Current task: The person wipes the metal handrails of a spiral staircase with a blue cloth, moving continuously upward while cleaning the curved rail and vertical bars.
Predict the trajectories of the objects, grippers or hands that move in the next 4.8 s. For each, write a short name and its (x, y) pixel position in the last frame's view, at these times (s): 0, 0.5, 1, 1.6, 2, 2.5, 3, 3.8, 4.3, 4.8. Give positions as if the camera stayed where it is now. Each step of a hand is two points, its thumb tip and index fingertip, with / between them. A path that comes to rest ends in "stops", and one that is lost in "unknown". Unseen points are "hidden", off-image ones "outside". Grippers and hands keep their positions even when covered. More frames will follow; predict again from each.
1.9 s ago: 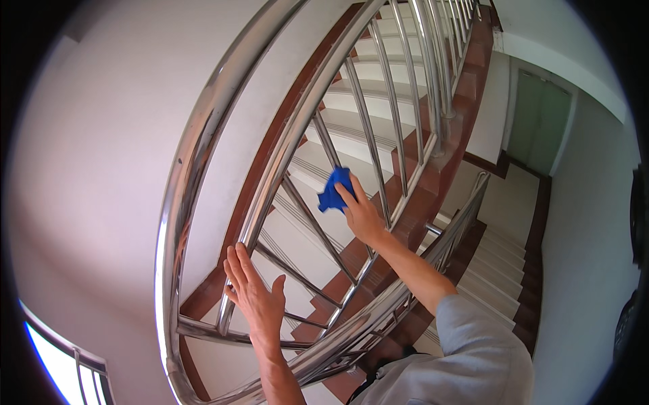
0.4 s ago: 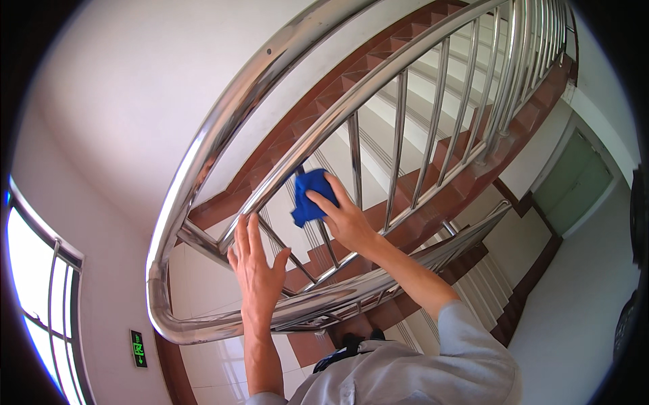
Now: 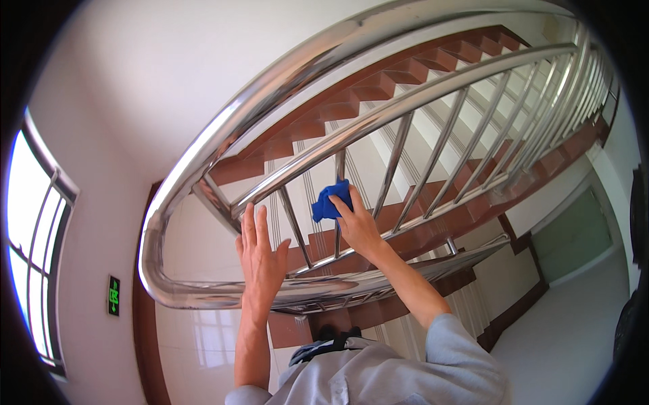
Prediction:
blue cloth: (332, 200) (286, 204) (290, 226) (299, 295) (225, 295) (244, 285) (259, 294) (352, 280) (225, 292) (125, 215)
left hand: (285, 244)/(261, 206) (278, 245)/(257, 211) (272, 243)/(256, 213) (187, 283)/(181, 268) (180, 290)/(180, 278) (255, 291)/(235, 259) (268, 315)/(259, 274) (361, 294)/(353, 267) (235, 311)/(227, 280) (114, 211)/(121, 205)
right hand: (340, 216)/(331, 195) (298, 218)/(281, 201) (302, 235)/(288, 222) (316, 312)/(290, 291) (225, 323)/(204, 297) (232, 317)/(223, 287) (364, 276)/(366, 271) (381, 261)/(373, 260) (371, 262)/(367, 263) (297, 292)/(296, 272)

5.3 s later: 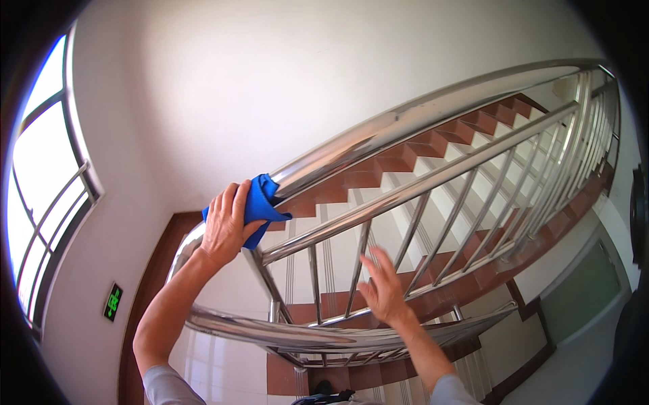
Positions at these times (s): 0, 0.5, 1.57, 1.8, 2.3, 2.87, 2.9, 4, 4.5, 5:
blue cloth: (253, 206) (355, 148) (289, 237) (310, 232) (431, 167) (330, 217) (326, 218) (313, 339) (324, 340) (357, 338)
left hand: (263, 222)/(246, 180) (370, 160)/(358, 115) (292, 247)/(289, 217) (316, 244)/(310, 213) (441, 183)/(438, 157) (332, 234)/(323, 201) (326, 236)/(317, 203) (304, 347)/(301, 322) (306, 359)/(313, 319) (278, 321)/(279, 307)
right hand: (357, 285)/(363, 258) (412, 110)/(419, 89) (420, 170)/(427, 159) (419, 172)/(428, 172) (450, 155)/(445, 125) (414, 167)/(423, 142) (414, 167)/(423, 143) (331, 346)/(334, 318) (318, 354)/(325, 323) (335, 341)/(345, 326)

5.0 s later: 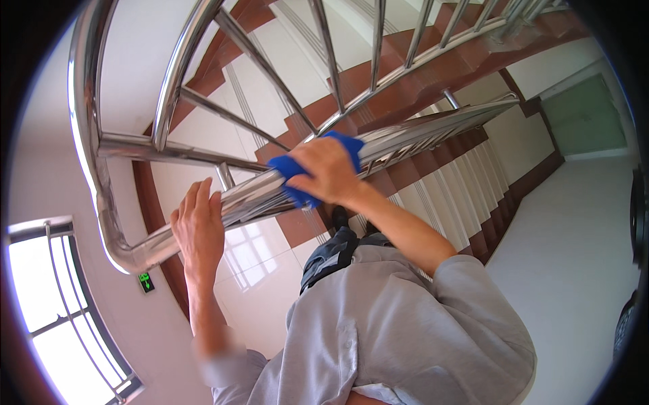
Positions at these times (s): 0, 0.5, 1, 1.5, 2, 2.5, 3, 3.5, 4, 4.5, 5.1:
blue cloth: (316, 167) (358, 151) (334, 159) (369, 151) (302, 206) (276, 210) (264, 206) (270, 194) (276, 201) (276, 205) (274, 207)
left hand: (213, 197)/(207, 181) (229, 175)/(224, 164) (224, 175)/(220, 166) (225, 171)/(219, 167) (236, 241)/(237, 229) (239, 245)/(239, 237) (275, 208)/(261, 185) (267, 203)/(260, 179) (271, 205)/(262, 183) (272, 210)/(261, 189) (270, 212)/(260, 192)
right hand: (288, 184)/(296, 157) (339, 144)/(343, 136) (312, 183)/(311, 146) (354, 148)/(359, 134) (298, 227)/(294, 209) (266, 208)/(265, 196) (259, 207)/(251, 193) (353, 220)/(344, 217) (380, 221)/(378, 216) (364, 162)/(360, 133) (385, 147)/(379, 123)

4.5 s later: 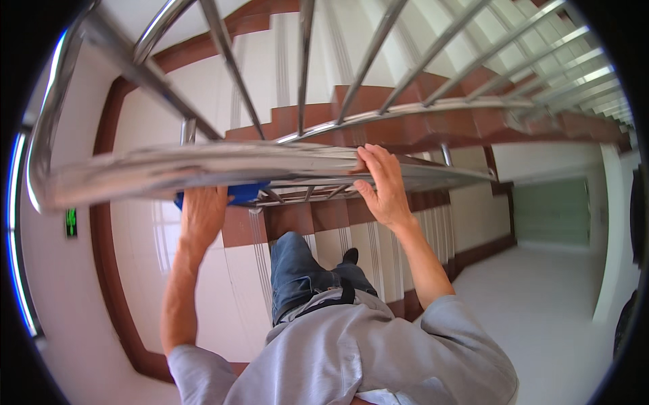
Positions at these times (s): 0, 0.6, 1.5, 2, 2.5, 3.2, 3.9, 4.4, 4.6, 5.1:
blue cloth: (231, 194) (228, 195) (310, 178) (348, 173) (246, 171) (299, 170) (305, 176) (268, 206) (251, 168) (253, 171)
left hand: (224, 198)/(221, 168) (221, 200)/(220, 171) (310, 186)/(313, 161) (361, 180)/(361, 160) (248, 182)/(248, 160) (309, 170)/(297, 167) (309, 179)/(299, 178) (276, 207)/(267, 206) (260, 170)/(235, 177) (259, 173)/(246, 176)
right hand: (354, 182)/(361, 149) (380, 174)/(381, 148) (409, 230)/(407, 218) (405, 235)/(400, 230) (396, 234)/(391, 229) (331, 195)/(316, 176) (324, 202)/(306, 180) (323, 199)/(307, 177) (322, 197)/(307, 176) (295, 204)/(277, 185)

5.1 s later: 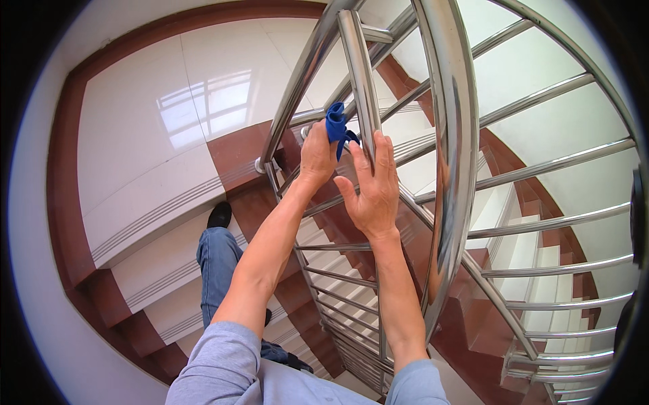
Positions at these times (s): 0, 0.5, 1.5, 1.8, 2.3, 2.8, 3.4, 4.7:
blue cloth: (338, 128) (308, 160) (328, 37) (309, 69) (291, 108) (271, 153) (354, 155) (361, 272)
left hand: (335, 138)/(332, 120) (307, 169)/(304, 155) (332, 53)/(319, 17) (316, 86)/(291, 56) (297, 122)/(278, 97) (272, 152)/(265, 129) (349, 170)/(378, 153) (349, 270)/(356, 262)
right hand: (337, 175)/(357, 143) (339, 177)/(355, 147) (334, 148)/(348, 120) (329, 154)/(346, 122) (329, 155)/(347, 123) (348, 149)/(362, 127) (304, 302)/(308, 294) (324, 333)/(325, 328)

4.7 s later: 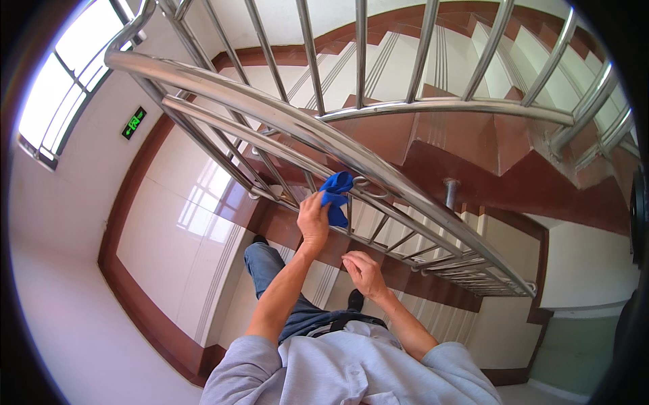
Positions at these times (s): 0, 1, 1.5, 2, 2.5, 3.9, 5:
blue cloth: (336, 195) (290, 185) (316, 173) (331, 184) (283, 190) (282, 160) (227, 131)
left hand: (326, 202)/(323, 192) (281, 185)/(283, 188) (320, 182)/(313, 168) (334, 190)/(327, 180) (288, 196)/(274, 193) (297, 161)/(272, 153) (236, 130)/(209, 122)
right hand: (344, 262)/(345, 258) (338, 240)/(337, 234) (306, 177)/(301, 156) (296, 177)/(291, 153) (299, 174)/(295, 153) (277, 167)/(271, 146) (277, 167)/(271, 149)

